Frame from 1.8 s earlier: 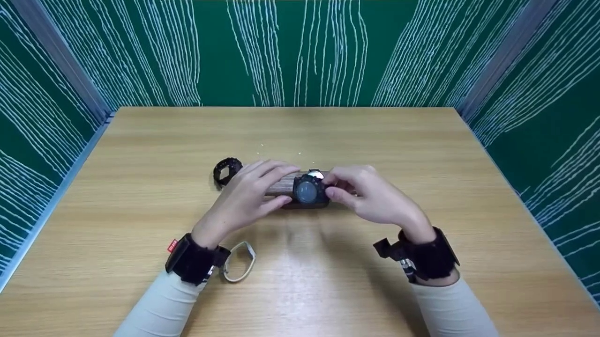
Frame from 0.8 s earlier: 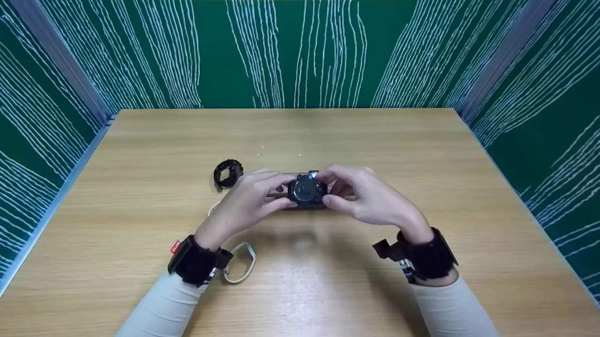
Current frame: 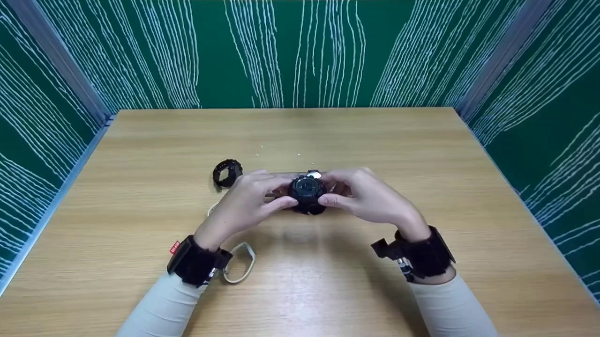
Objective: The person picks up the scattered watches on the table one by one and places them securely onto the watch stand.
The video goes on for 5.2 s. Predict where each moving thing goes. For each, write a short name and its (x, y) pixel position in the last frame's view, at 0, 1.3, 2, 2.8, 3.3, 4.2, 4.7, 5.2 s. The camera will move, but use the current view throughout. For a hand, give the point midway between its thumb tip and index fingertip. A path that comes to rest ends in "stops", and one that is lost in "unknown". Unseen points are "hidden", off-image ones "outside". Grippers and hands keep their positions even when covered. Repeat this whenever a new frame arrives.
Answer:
black digital watch with round face: (307, 193) (311, 191) (339, 163) (366, 147) (369, 153) (364, 167) (360, 173) (357, 175)
left hand: (309, 191) (304, 182) (270, 166) (268, 174) stops
right hand: (329, 193) (334, 189) (363, 164) (388, 150) (389, 155) (384, 169) (379, 174) (375, 179)

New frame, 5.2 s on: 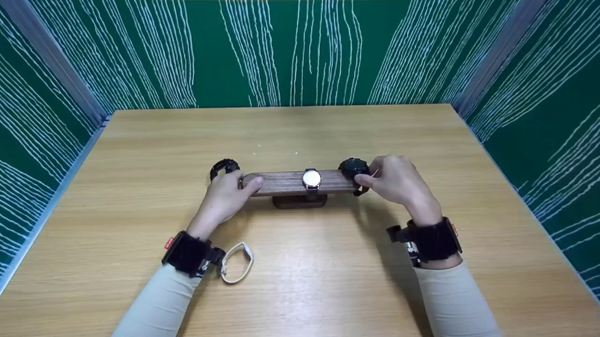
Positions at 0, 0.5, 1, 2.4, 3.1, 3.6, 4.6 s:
black digital watch with round face: (354, 173) (351, 174) (351, 176) (344, 178) (341, 178) stops
right hand: (373, 177) (370, 184) (369, 188) (363, 192) (359, 194) stops

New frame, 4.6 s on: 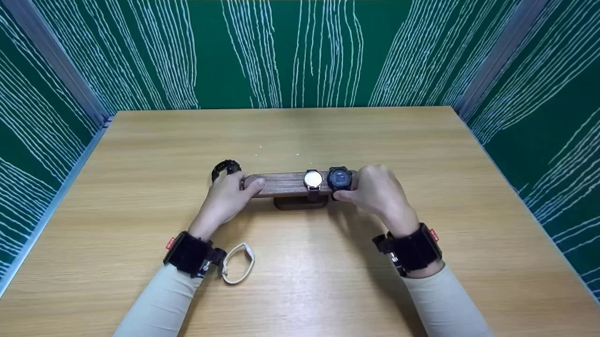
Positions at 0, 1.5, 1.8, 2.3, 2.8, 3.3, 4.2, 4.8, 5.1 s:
white analog watch with pale strap: (237, 264) (237, 264) (237, 264) (237, 264) (237, 263) (246, 261) (286, 205) (298, 199) (299, 197)
left hand: (266, 176) (256, 188) (264, 224) (250, 239) (249, 246) (263, 246) (291, 202) (300, 199) (300, 198)
right hand: (359, 198) (353, 193) (345, 194) (336, 199) (331, 206) (325, 210) (319, 206) (317, 204) (319, 200)

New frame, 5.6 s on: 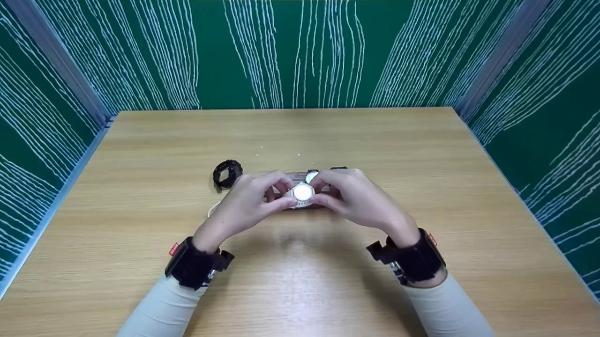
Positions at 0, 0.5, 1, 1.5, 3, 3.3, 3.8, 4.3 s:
white analog watch with pale strap: (301, 195) (301, 197) (299, 199) (293, 189) (274, 172) (270, 170) (252, 161) (239, 170)
left hand: (307, 195) (307, 195) (307, 198) (298, 187) (279, 169) (274, 166) (259, 159) (247, 168)
right hand: (321, 195) (322, 194) (322, 198) (352, 166) (363, 177) stops

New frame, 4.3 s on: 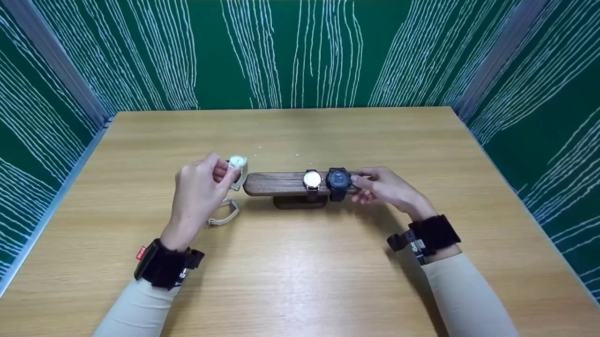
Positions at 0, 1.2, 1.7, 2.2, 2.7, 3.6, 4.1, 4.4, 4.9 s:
white analog watch with pale strap: (237, 170) (244, 181) (246, 181) (249, 181) (253, 181) (257, 180) (261, 181) (264, 181) (269, 180)
left hand: (245, 169) (253, 185) (256, 188) (259, 189) (264, 188) (268, 189) (272, 191) (274, 190) (279, 190)

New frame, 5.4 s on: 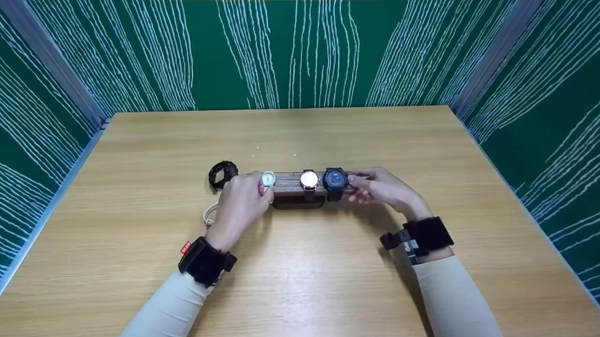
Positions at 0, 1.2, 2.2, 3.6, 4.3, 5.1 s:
white analog watch with pale strap: (268, 181) (276, 181) (282, 181) (291, 180) stops
left hand: (279, 191) (288, 190) (292, 190) (303, 190) stops

